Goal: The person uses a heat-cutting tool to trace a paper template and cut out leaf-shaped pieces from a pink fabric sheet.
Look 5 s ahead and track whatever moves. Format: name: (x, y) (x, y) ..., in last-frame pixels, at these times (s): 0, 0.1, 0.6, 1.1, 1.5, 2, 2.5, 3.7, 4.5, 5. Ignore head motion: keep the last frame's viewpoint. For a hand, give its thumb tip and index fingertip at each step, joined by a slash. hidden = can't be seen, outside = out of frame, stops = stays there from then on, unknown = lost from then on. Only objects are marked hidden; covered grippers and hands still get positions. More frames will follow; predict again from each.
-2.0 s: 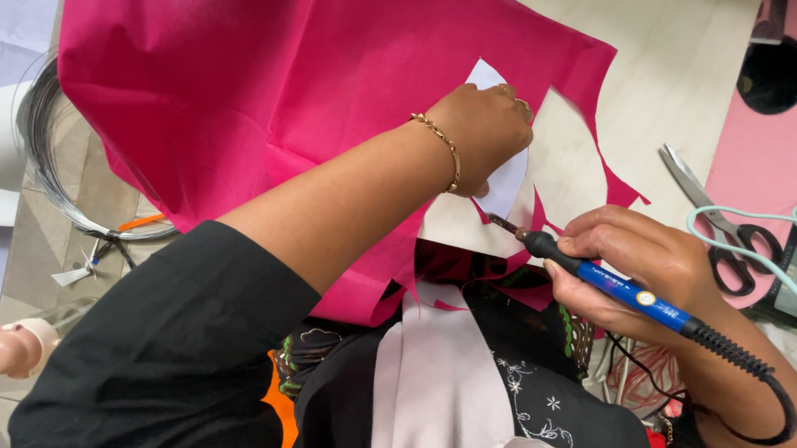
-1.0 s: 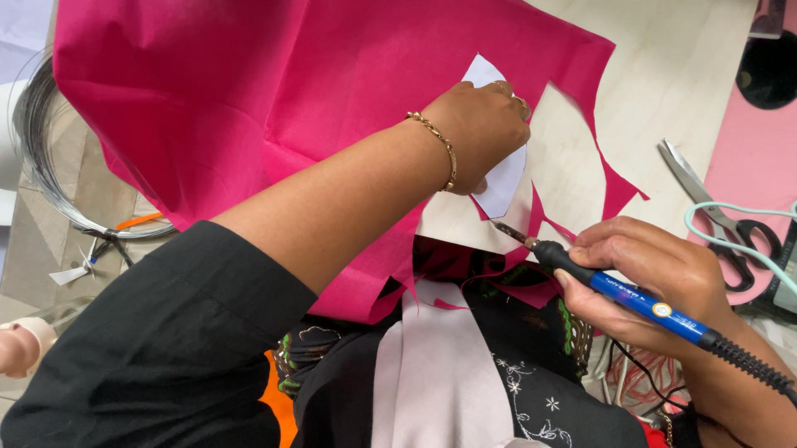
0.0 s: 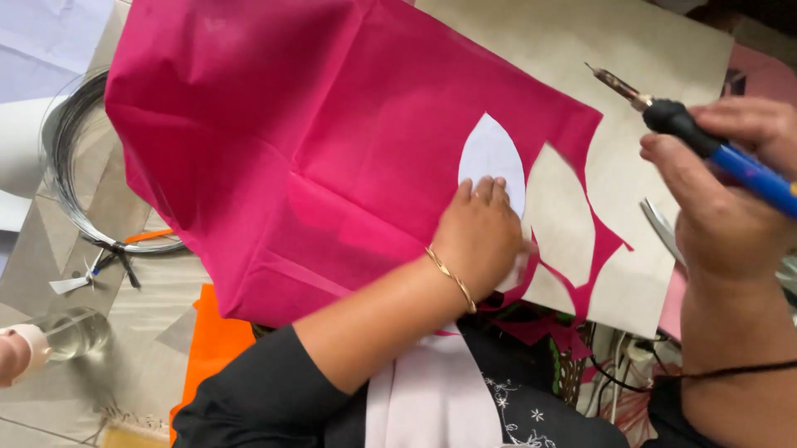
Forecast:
blue and black soldering iron: (712, 149) (693, 129) (551, 117) (532, 120) (529, 119) (530, 114) (532, 105) (543, 95) (550, 88) (555, 85)
left hand: (532, 245)/(507, 204) (546, 259)/(508, 202) (557, 274)/(506, 197) (559, 276)/(508, 196) (560, 274)/(510, 205) (564, 274)/(510, 204) (565, 271)/(511, 202) (568, 249)/(503, 199) (570, 246)/(519, 167) (573, 242)/(526, 160)
right hand: (660, 130)/(700, 124) (626, 117)/(673, 104) (507, 134)/(530, 125) (491, 139)/(508, 128) (489, 139)/(505, 128) (494, 131)/(507, 122) (498, 122)/(512, 113) (504, 106)/(525, 101) (511, 100)/(528, 94) (518, 95)/(535, 92)

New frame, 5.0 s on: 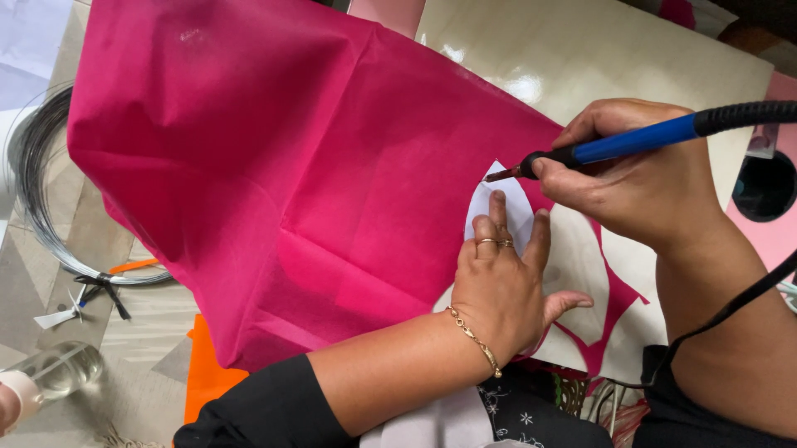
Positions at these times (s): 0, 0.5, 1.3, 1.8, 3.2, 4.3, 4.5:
blue and black soldering iron: (583, 153) (589, 149) (594, 144) (599, 140) (608, 132) outside outside
left hand: (591, 303)/(541, 210) (591, 299)/(541, 207) (588, 292)/(510, 198) (589, 289)/(514, 195) (586, 286)/(514, 194) (555, 264)/(513, 195) (547, 252)/(513, 196)
right hand: (538, 159)/(558, 159) (542, 155)/(560, 153) (545, 150)/(569, 148) (548, 145)/(572, 143) (558, 137)/(585, 135) outside outside

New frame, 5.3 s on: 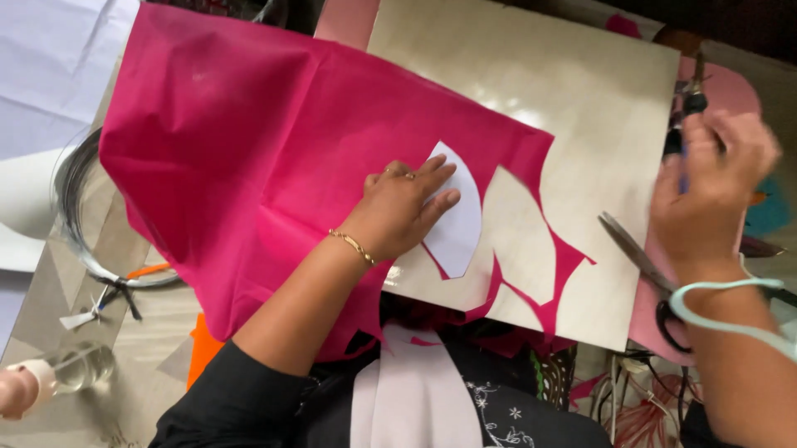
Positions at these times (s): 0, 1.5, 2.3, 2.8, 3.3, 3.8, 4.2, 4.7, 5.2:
large pink fabric sheet: (286, 187) (313, 199) (332, 207) (328, 194) (315, 195) (284, 228) (285, 264) (260, 228) (284, 267)
left hand: (453, 197)/(453, 167) (429, 90)/(423, 86) (458, 94)/(451, 96) (463, 66)/(437, 72) (423, 54)/(412, 63) (363, 173)/(342, 170) (339, 247)/(313, 235) (368, 399)/(343, 359) (325, 262)/(288, 261)
right hand: (685, 160)/(682, 125) (462, 232)/(438, 218) (460, 228)/(442, 224) (455, 231)/(440, 218) (459, 235)/(441, 220) (442, 245)/(454, 245) (435, 250)/(438, 231) (446, 249)/(437, 236) (442, 247)/(439, 232)

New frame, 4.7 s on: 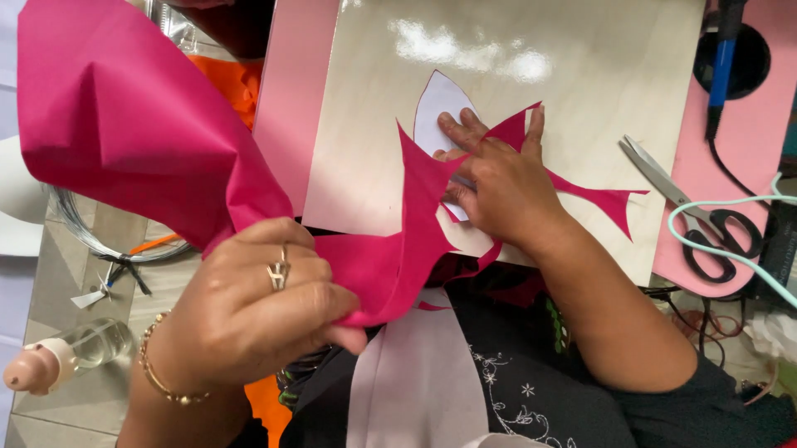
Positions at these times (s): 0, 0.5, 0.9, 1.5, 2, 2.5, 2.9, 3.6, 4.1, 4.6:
large pink fabric sheet: (249, 187) (280, 227) (237, 172) (252, 158) (252, 158) (252, 158) (252, 158) (252, 158) (258, 169) (255, 175)
white leaf-shaped paper template: (441, 141) (441, 141) (466, 171) (501, 202) (556, 251) (448, 155) (430, 133) (479, 181) (451, 177) (615, 317)
pink fabric leaf cutout: hidden hidden hidden (521, 209) (496, 196) outside outside hidden hidden hidden
left hand: (368, 343)/(338, 304) (303, 193)/(264, 200) (385, 21)/(372, 30) (354, 187)/(433, 91) (443, 196)/(416, 171) (367, 106)/(359, 77) (362, 123)/(361, 106) (407, 142)/(408, 108) (374, 148)/(371, 103) (387, 184)/(387, 129)
right hand: (450, 193)/(439, 179) (446, 190)/(441, 174) (459, 251)/(474, 208) (651, 224)/(663, 197) (589, 210)/(611, 183) outside outside (518, 168)/(527, 107) (478, 132)/(475, 123) (649, 283)/(632, 271)

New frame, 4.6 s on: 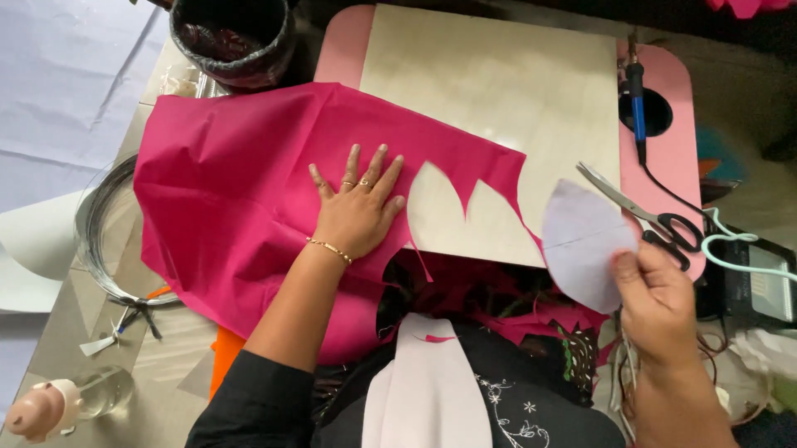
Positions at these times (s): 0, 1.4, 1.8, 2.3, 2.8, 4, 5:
large pink fabric sheet: (286, 205) (323, 138) (323, 135) (326, 142) stops
white leaf-shaped paper template: (588, 245) (491, 285) (491, 171) (503, 156) (457, 171) (450, 173) (449, 172)
left hand: (402, 197)/(400, 158) (456, 106)/(444, 80) (445, 165)/(434, 132) (440, 192)/(426, 150) (426, 172)/(412, 132) (457, 196)/(437, 141) (465, 199)/(435, 142)
right hand: (618, 254)/(605, 252) (530, 283)/(527, 292) (528, 162)/(520, 169) (526, 150)/(525, 166) (468, 172)/(477, 164) (502, 198)/(501, 191) (502, 200)/(498, 191)

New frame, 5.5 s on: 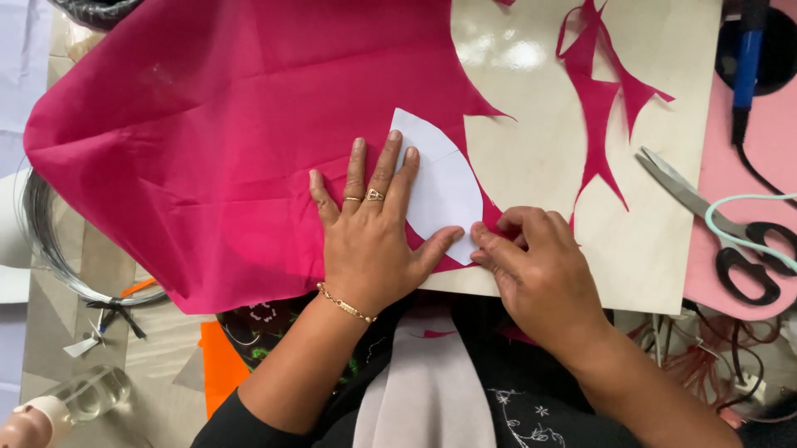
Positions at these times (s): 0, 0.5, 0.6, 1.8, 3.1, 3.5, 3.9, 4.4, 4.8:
blue and black soldering iron: (751, 37) (751, 37) (751, 37) (681, 227) (516, 106) (509, 108) (508, 105) (526, 118) (537, 128)
left hand: (460, 230)/(412, 151) (458, 240)/(422, 152) (460, 241)/(420, 155) (463, 242)/(405, 134) (462, 250)/(404, 132) (462, 251)/(403, 131) (462, 250)/(404, 131) (462, 247)/(406, 133) (462, 249)/(414, 131)
right hand: (475, 252)/(473, 226) (534, 237)/(506, 202) (684, 128)/(666, 95) (630, 185)/(677, 176) (461, 124)/(473, 110) (457, 127)/(470, 110) (460, 124)/(472, 106) (476, 134)/(489, 116) (485, 142)/(497, 121)

